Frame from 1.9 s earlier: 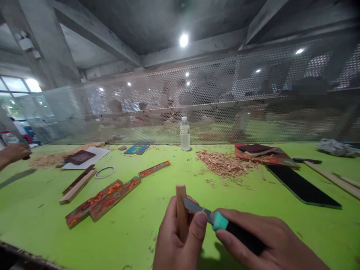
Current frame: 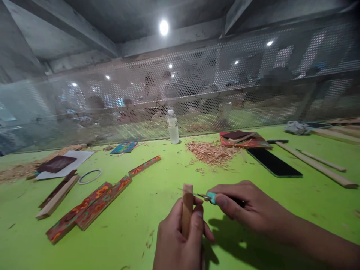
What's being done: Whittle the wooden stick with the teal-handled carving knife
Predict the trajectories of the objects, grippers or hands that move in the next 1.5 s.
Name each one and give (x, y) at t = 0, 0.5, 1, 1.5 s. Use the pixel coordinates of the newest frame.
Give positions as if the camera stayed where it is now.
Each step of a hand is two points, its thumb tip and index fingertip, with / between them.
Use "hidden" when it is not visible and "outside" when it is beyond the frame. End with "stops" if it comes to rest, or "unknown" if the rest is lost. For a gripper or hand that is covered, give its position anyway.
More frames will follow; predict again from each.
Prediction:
left hand: (202, 204)/(204, 208) (202, 213)/(205, 220) (201, 213)/(203, 222) (201, 210)/(205, 214)
right hand: (209, 200)/(218, 215) (209, 207)/(217, 220) stops

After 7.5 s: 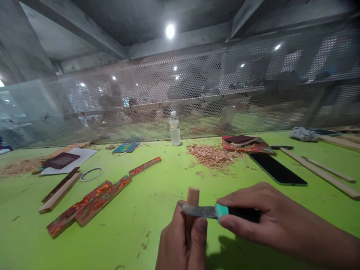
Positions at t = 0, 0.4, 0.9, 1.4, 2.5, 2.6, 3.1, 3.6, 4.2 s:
wooden stick: hidden (188, 216) (182, 211) hidden (176, 214) (176, 213) (175, 213) (181, 210) (170, 222)
teal-handled carving knife: (222, 212) (224, 208) (235, 190) (214, 192) (217, 212) (216, 210) (217, 210) (213, 194) (209, 201)
right hand: (215, 220)/(223, 228) (221, 223)/(232, 228) (231, 192)/(241, 208) (212, 199)/(211, 203) (215, 219)/(215, 218) (215, 220)/(215, 218) (213, 217)/(216, 218) (211, 198)/(219, 211) (205, 206)/(215, 217)

